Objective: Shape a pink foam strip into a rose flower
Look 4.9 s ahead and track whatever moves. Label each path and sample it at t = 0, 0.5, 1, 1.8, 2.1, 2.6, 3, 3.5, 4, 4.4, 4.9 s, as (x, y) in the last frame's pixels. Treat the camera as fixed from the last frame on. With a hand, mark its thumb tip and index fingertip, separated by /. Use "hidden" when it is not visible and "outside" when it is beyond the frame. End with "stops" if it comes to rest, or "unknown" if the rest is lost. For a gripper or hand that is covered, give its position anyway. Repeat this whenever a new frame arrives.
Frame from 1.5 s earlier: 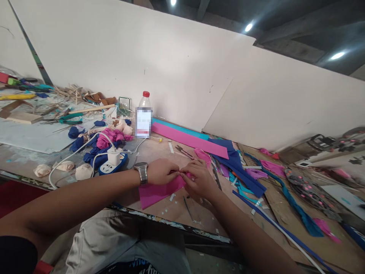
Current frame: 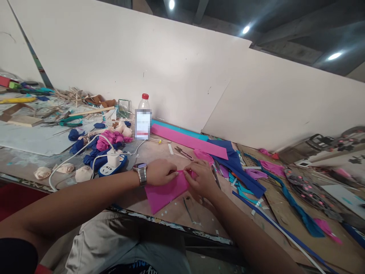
left hand: (178, 173)/(171, 177) (179, 174)/(172, 178) (176, 176)/(175, 179) (176, 175)/(174, 178) (177, 174)/(174, 178) (179, 172)/(176, 177) (178, 174)/(176, 177) (177, 174)/(175, 177) (178, 174)/(176, 177) (178, 173)/(176, 175) (180, 174)/(180, 176)

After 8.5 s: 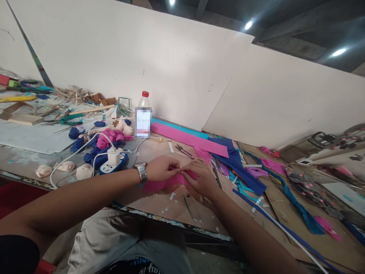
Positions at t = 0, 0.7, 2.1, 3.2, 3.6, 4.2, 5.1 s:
pink foam strip: (174, 181) (181, 181) (180, 181) (180, 178) (180, 176) stops
left hand: (180, 171)/(178, 174) (183, 171)/(179, 170) (180, 171)/(180, 171) (176, 170)/(177, 168) (174, 166)/(176, 166) (173, 160)/(174, 162) (169, 160)/(172, 160)
right hand: (182, 171)/(181, 172) (184, 170)/(183, 172) (185, 170)/(184, 173) (187, 169)/(187, 172) stops

